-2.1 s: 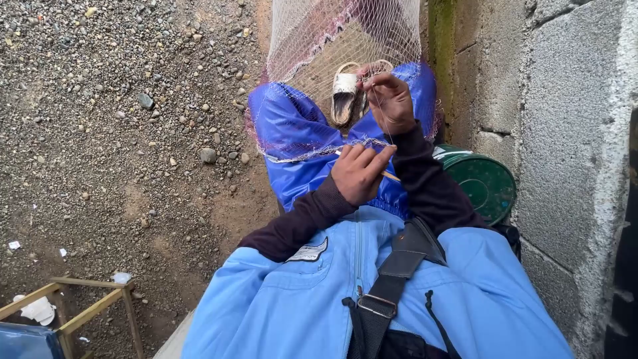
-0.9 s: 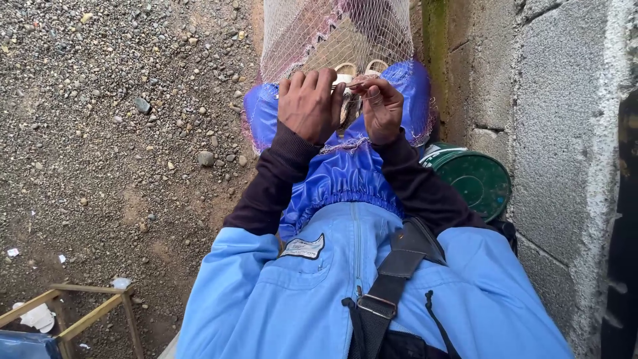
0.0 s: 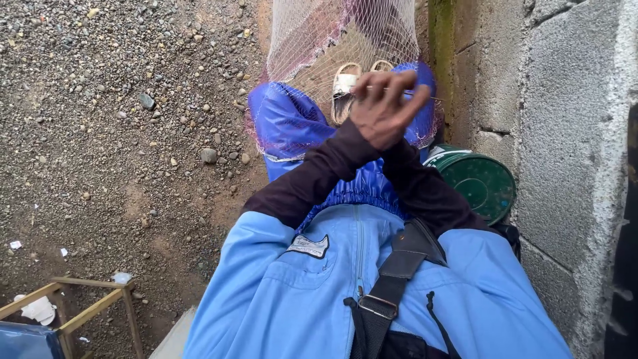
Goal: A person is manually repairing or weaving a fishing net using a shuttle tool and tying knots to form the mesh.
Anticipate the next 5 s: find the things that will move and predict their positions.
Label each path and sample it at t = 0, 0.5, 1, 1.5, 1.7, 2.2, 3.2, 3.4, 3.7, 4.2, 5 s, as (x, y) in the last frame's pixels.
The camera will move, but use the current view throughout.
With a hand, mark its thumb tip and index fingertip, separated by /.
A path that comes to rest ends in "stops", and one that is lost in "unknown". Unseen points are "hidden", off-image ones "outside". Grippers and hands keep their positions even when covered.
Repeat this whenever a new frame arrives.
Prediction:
thin wooden netting shuttle: (335, 90) (342, 89) (328, 78) (341, 95) (345, 97) (359, 161) (316, 105) (319, 104) (328, 93) (326, 81) (322, 76)
left hand: (409, 87)/(419, 93) (378, 104)/(375, 105) (351, 80)/(338, 85) (382, 128)/(385, 104) (376, 111)/(380, 110) (386, 175)/(403, 161) (331, 99)/(330, 101) (331, 100)/(339, 93) (341, 86)/(345, 83) (346, 72)/(347, 74) (351, 66)/(351, 74)
right hand: (363, 92)/(362, 87) (369, 97)/(366, 89) (367, 87)/(363, 82) (373, 85)/(364, 82) (373, 87)/(365, 90) (371, 80)/(362, 82) (375, 83)/(368, 85) (372, 84)/(367, 83) (353, 101)/(365, 83) (361, 87)/(365, 86) (357, 94)/(359, 86)

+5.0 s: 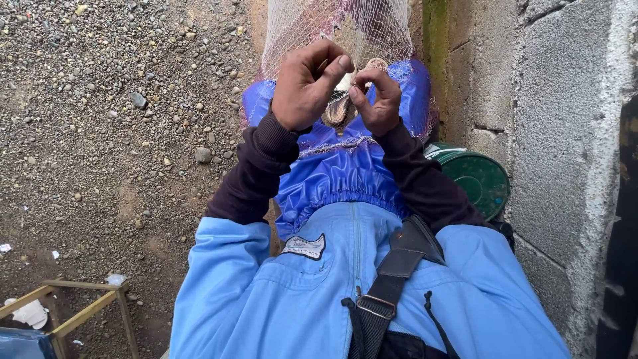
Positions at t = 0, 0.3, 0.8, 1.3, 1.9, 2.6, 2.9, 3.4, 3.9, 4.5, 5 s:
thin wooden netting shuttle: (319, 72) (341, 102) (376, 152) (315, 130) (301, 103) (302, 64) (311, 62) (307, 60) (317, 49) (325, 58) (326, 63)
left hand: (349, 62)/(348, 70) (358, 75)/(358, 78) (389, 143)/(399, 136) (329, 127)/(341, 114) (342, 105)/(329, 73) (322, 60)/(321, 62) (331, 50)/(330, 57) (333, 52)/(333, 53) (344, 54)/(338, 55) (349, 69)/(345, 69) (348, 76)/(346, 72)
right hand: (352, 91)/(354, 83) (351, 91)/(352, 83) (351, 81)/(352, 80) (356, 88)/(366, 72) (334, 100)/(332, 76) (332, 105)/(328, 83) (352, 82)/(353, 62) (345, 93)/(344, 80) (345, 99)/(344, 92) (345, 105)/(344, 97) (346, 111)/(343, 105)

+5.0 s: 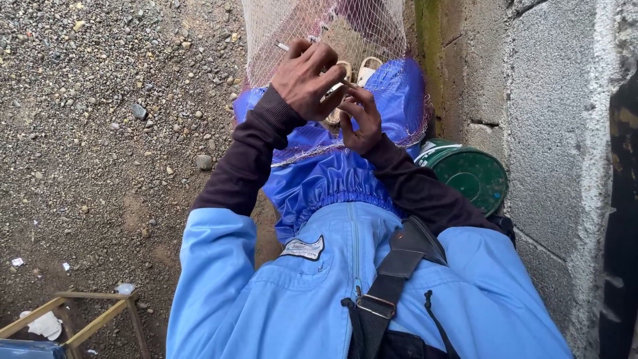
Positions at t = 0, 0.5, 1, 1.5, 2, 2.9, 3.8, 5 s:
thin wooden netting shuttle: (318, 66) (331, 79) (322, 114) (358, 155) (348, 151) (334, 154) (337, 166) (339, 167)
left hand: (341, 78)/(338, 74) (364, 98)/(370, 89) (346, 113)/(337, 85) (361, 157)/(361, 147) (353, 149)/(359, 132) (338, 152)/(342, 137) (350, 160)/(357, 147) (360, 162)/(361, 148)
right hand: (342, 112)/(338, 106) (340, 119)/(335, 102) (340, 107)/(338, 100) (342, 103)/(337, 93) (348, 91)/(358, 67) (355, 76)/(350, 60) (350, 76)/(351, 60) (342, 100)/(341, 76)

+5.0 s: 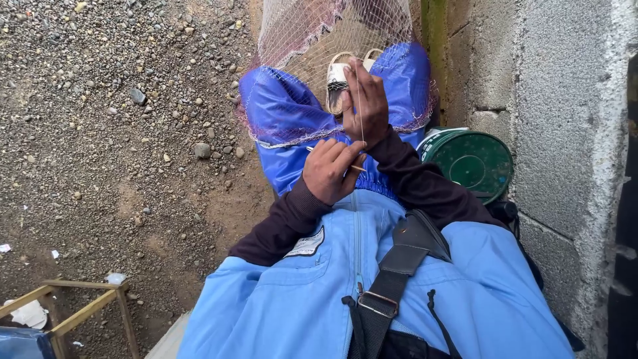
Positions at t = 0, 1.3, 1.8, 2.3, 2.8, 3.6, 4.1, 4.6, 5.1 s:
thin wooden netting shuttle: (341, 162) (348, 139) (350, 153) (350, 159) (348, 162) (347, 163) (347, 164) (348, 163) (298, 112)
left hand: (362, 156)/(364, 142) (368, 137)/(369, 117) (367, 149)/(368, 130) (370, 154)/(372, 137) (368, 155)/(370, 136) (368, 157)/(370, 138) (369, 158)/(371, 139) (370, 156)/(372, 139) (325, 110)/(320, 78)
right hand: (344, 92)/(344, 67) (372, 59)/(371, 43) (362, 60)/(378, 58) (356, 58)/(378, 58) (355, 60)/(375, 62) (360, 55)/(367, 60) (353, 59)/(362, 57) (362, 65)/(361, 53) (368, 61)/(361, 55)

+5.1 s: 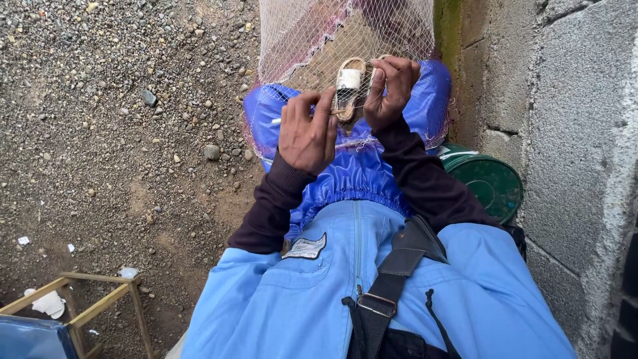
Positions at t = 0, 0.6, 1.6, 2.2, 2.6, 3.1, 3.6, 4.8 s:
thin wooden netting shuttle: (307, 117) (329, 75) (355, 66) (318, 74) (338, 82) (323, 102) (325, 115) (346, 106)
left hand: (334, 115)/(330, 84) (346, 70)/(339, 63) (392, 75)/(391, 72) (347, 81)/(353, 71) (374, 124)/(377, 85) (346, 95)/(363, 80) (348, 108)/(346, 102) (349, 102)/(353, 84)

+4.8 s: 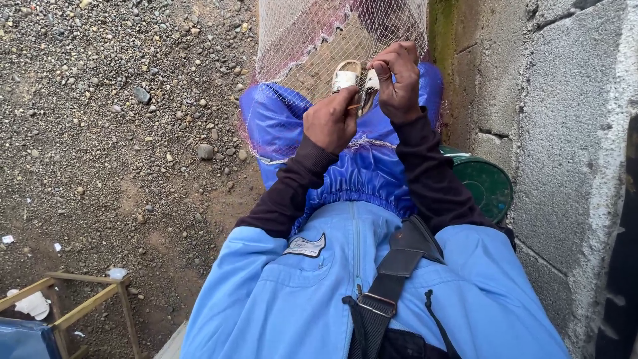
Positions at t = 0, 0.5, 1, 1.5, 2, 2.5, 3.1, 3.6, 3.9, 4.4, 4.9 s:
white and purple fishing net: (340, 55) (340, 55) (339, 55) (339, 56) (343, 57) (351, 54) (357, 55) (357, 57) (353, 57) (346, 57) (343, 59)
thin wooden netting shuttle: (347, 108) (356, 112) (361, 121) (359, 120) (334, 96) (329, 66) (335, 50) (337, 47) (336, 47) (328, 78) (344, 90)
left hand: (350, 104)/(355, 86) (360, 109)/(365, 95) (368, 115)/(372, 100) (368, 114)/(370, 102) (349, 90)/(354, 83) (354, 57)/(356, 60) (364, 43)/(366, 46) (363, 38)/(363, 46) (360, 41)/(362, 46) (342, 80)/(352, 76) (342, 86)/(350, 74)
right hand: (375, 62)/(371, 71) (371, 62)/(371, 72) (371, 60)/(375, 73) (378, 62)/(372, 77) (367, 70)/(369, 70) (353, 67)/(363, 63) (364, 58)/(367, 60) (366, 60)/(367, 61) (367, 61)/(368, 59) (367, 59)/(367, 55) (366, 56)/(366, 50)

